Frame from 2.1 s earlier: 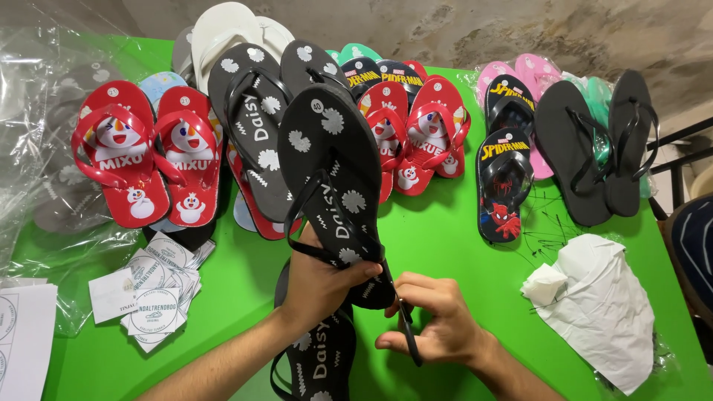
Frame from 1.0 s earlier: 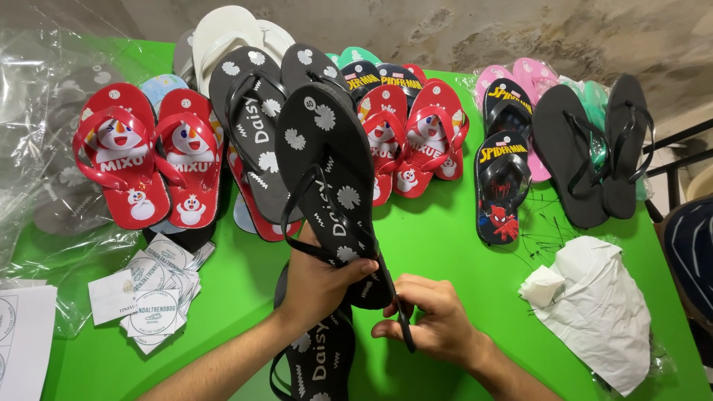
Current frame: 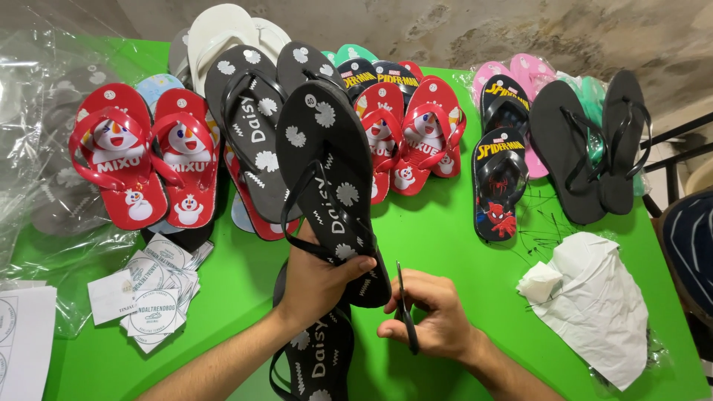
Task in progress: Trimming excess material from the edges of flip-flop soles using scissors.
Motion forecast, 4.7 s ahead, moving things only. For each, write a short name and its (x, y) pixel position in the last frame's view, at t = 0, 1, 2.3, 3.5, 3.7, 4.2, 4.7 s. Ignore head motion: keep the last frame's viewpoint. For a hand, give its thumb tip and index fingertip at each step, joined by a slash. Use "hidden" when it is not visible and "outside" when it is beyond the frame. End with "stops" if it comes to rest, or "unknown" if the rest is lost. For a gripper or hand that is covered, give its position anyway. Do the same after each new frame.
black Daisy flip-flop: (330, 193) (348, 199) (345, 197) (347, 201) stops

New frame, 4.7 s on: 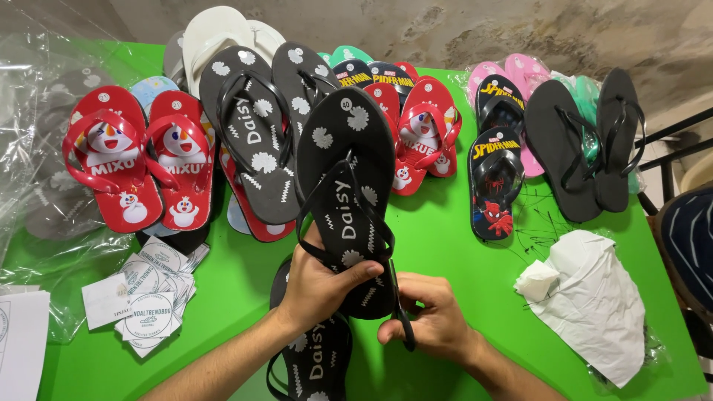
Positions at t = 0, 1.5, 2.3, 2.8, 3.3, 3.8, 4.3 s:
right hand: (381, 339)/(396, 314) (386, 342)/(392, 320) (382, 343)/(389, 316) (387, 340)/(392, 316) (385, 332)/(397, 311) (385, 347)/(395, 316) (396, 348)/(390, 321)

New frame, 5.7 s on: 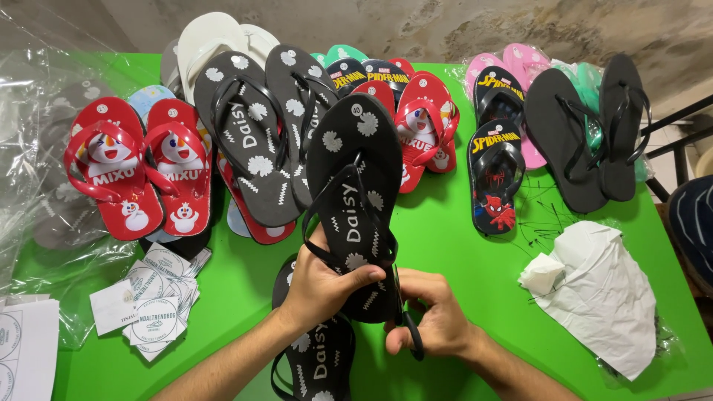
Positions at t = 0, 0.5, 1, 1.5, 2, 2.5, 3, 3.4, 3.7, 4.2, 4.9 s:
black Daisy flip-flop: (354, 207) (355, 209) (357, 210) (360, 212) (360, 212) (357, 210) (359, 212) (360, 211) (362, 212) (373, 218) (371, 229)
black scissors: (405, 315) (405, 310) (401, 313) (405, 317) (408, 315) (407, 305) (403, 316) (408, 316) (405, 315) (409, 318) (441, 267)
left hand: (384, 268)/(360, 233) (384, 270)/(359, 236) (386, 272)/(362, 238) (388, 273)/(364, 239) (388, 275)/(362, 238) (385, 273)/(361, 237) (388, 277)/(364, 240) (388, 277)/(363, 240) (389, 277)/(365, 239) (394, 282)/(371, 239) (346, 265)/(358, 256)
right hand: (391, 350)/(392, 321) (387, 344)/(397, 313) (381, 343)/(404, 316) (387, 344)/(390, 311) (391, 344)/(392, 311) (391, 338)/(392, 306) (383, 346)/(402, 317) (392, 345)/(393, 310) (387, 342)/(402, 315) (393, 343)/(402, 308) (410, 273)/(421, 256)

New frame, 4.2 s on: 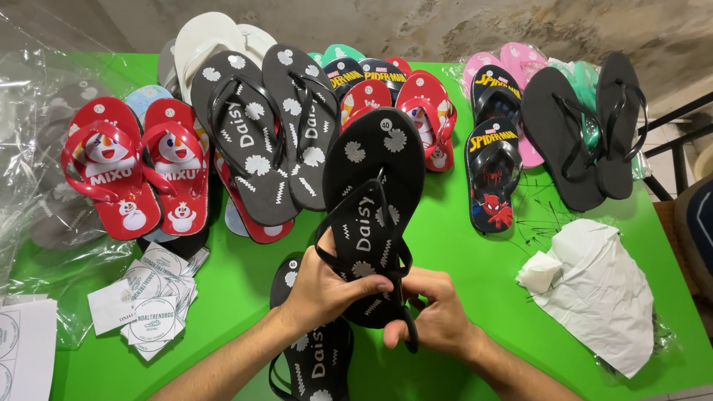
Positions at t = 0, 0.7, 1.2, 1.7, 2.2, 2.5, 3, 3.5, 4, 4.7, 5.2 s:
black Daisy flip-flop: (370, 217) (368, 228) (373, 271) (376, 247) (341, 207) (342, 210) (349, 214) (337, 214) (330, 204) (325, 203) (321, 205)
black scissors: (407, 316) (438, 265) (469, 257) (453, 262) (419, 268) (415, 273) (409, 283) (421, 288) (413, 281) (404, 276) (406, 275)
left hand: (392, 280)/(368, 237) (343, 264)/(355, 255) (335, 254)/(349, 286) (370, 300)/(375, 247) (352, 264)/(367, 249) (344, 260)/(359, 251) (341, 259)/(344, 260) (334, 251)/(335, 258) (337, 248)/(337, 246) (332, 248)/(329, 225) (348, 247)/(352, 229)
right hand: (390, 341)/(400, 306) (407, 271)/(418, 254) (434, 256)/(456, 227) (433, 255)/(426, 246) (390, 290)/(417, 245) (387, 298)/(429, 281) (389, 314)/(419, 279) (391, 317)/(420, 264) (386, 307)/(429, 296) (390, 301)/(403, 260) (388, 303)/(403, 263)

